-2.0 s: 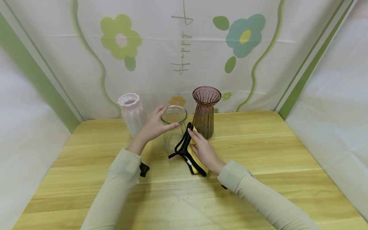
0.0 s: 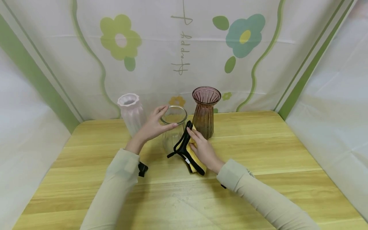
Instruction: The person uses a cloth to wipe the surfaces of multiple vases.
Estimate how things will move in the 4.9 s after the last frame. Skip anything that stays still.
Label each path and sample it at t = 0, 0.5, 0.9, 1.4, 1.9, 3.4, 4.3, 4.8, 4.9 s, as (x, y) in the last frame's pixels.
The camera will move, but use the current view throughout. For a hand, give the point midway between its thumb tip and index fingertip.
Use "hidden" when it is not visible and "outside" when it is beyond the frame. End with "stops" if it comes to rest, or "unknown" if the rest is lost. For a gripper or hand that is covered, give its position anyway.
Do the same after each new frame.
yellow cloth with black trim: (186, 150) (186, 149) (185, 143) (189, 152) (185, 143) (184, 142) (187, 149) (184, 142) (183, 143)
right hand: (188, 137) (188, 135) (187, 130) (189, 139) (187, 130) (186, 130) (188, 135) (186, 129) (186, 130)

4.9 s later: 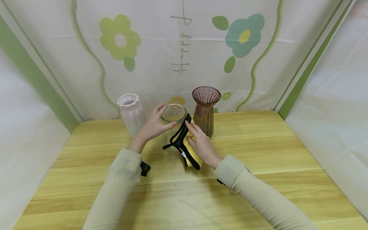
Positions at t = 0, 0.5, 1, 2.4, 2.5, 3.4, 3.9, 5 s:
yellow cloth with black trim: (183, 142) (188, 151) (183, 142) (183, 144) (183, 142) (187, 151) (183, 142) (185, 147)
right hand: (186, 130) (188, 137) (185, 129) (185, 131) (184, 129) (187, 137) (185, 129) (186, 133)

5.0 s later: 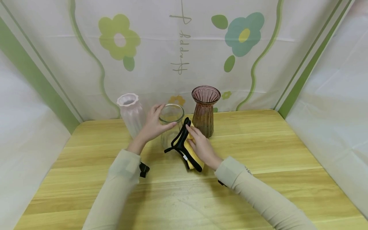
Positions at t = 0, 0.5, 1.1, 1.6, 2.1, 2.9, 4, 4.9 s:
yellow cloth with black trim: (185, 146) (181, 138) (181, 142) (184, 147) (181, 140) (185, 147) (185, 148) (182, 143)

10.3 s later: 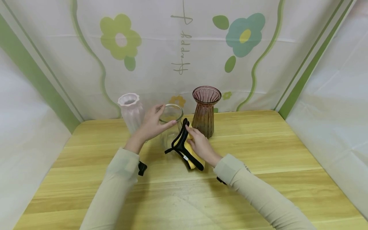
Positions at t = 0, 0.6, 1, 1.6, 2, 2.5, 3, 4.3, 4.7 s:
clear glass vase: (171, 130) (171, 130) (171, 130) (170, 131) (171, 130) (170, 131) (170, 130) (169, 123) (169, 119)
yellow cloth with black trim: (185, 147) (181, 141) (184, 148) (181, 140) (184, 148) (182, 141) (182, 143) (188, 144) (188, 144)
left hand: (170, 112) (169, 112) (170, 112) (168, 112) (169, 112) (167, 112) (167, 112) (165, 105) (164, 102)

